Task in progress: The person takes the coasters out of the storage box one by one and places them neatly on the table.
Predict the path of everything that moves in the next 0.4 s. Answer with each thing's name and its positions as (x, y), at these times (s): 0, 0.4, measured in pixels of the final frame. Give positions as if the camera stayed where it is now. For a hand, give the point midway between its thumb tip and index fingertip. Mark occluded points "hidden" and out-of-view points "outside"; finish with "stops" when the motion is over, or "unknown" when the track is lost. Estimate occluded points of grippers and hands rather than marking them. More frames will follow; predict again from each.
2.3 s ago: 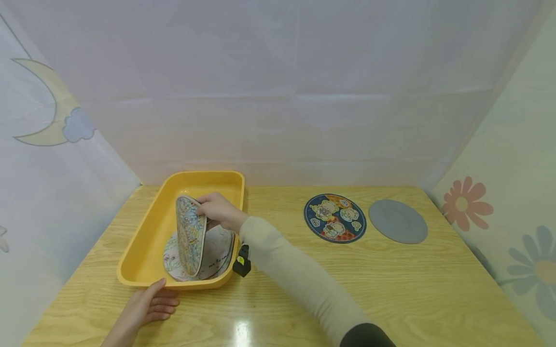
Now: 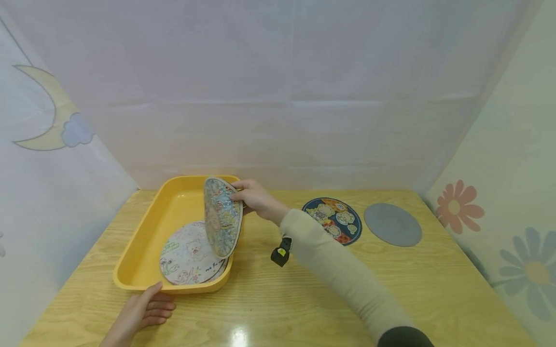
right hand: (230, 193) (241, 188)

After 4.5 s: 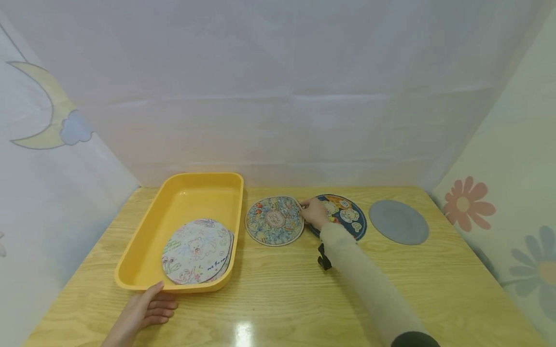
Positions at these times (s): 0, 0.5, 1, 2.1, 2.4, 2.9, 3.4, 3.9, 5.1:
right hand: (306, 208) (307, 208) (304, 202) (274, 193) (267, 193) (252, 194) (234, 200) (221, 207) (217, 212)

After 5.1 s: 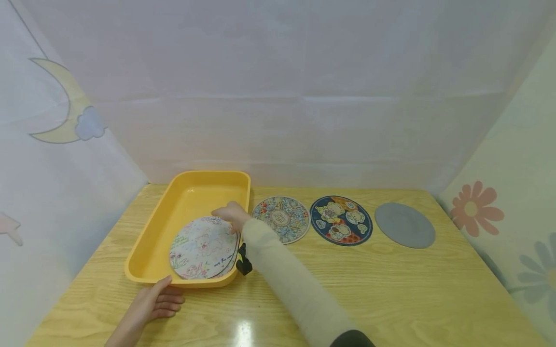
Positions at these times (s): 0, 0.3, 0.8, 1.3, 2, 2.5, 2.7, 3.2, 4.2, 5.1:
white doodle coaster with lettering: (204, 248) (204, 248) (204, 248) (203, 246) (200, 245) (199, 244) (199, 243) (199, 242) (206, 239) (211, 234)
right hand: (225, 209) (226, 211) (223, 213) (218, 220) (216, 223) (217, 223) (217, 221) (215, 221) (219, 219) (222, 212)

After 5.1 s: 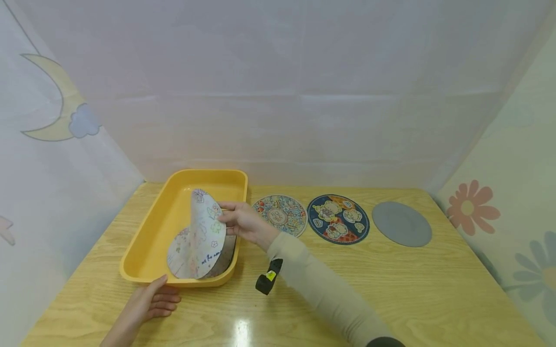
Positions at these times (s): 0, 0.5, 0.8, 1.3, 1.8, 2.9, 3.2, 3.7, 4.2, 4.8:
white doodle coaster with lettering: (207, 233) (209, 232) (211, 232) (215, 234) (229, 237) (273, 231) (281, 229) (297, 232) (310, 235) (329, 241)
right hand: (218, 211) (219, 209) (223, 208) (229, 210) (244, 211) (292, 206) (301, 204) (317, 207) (331, 210) (352, 214)

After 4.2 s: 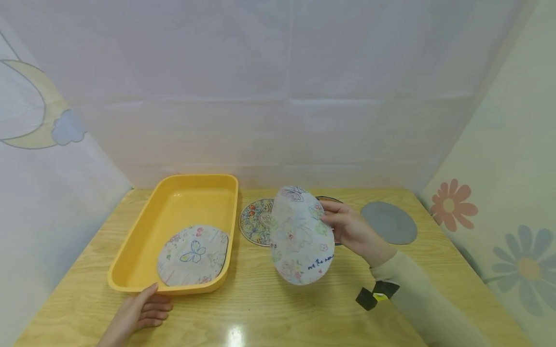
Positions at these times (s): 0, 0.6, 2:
white doodle coaster with lettering: (301, 235) (320, 240) (364, 254)
right hand: (322, 210) (342, 214) (384, 226)

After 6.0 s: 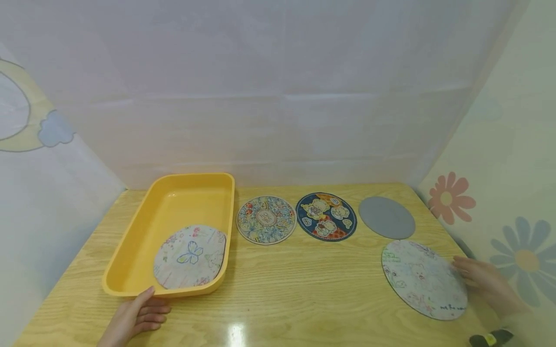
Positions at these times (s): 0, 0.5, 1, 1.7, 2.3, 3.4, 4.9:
right hand: (465, 261) (452, 252) (434, 247) (422, 240) (407, 230) (376, 225) (330, 227)

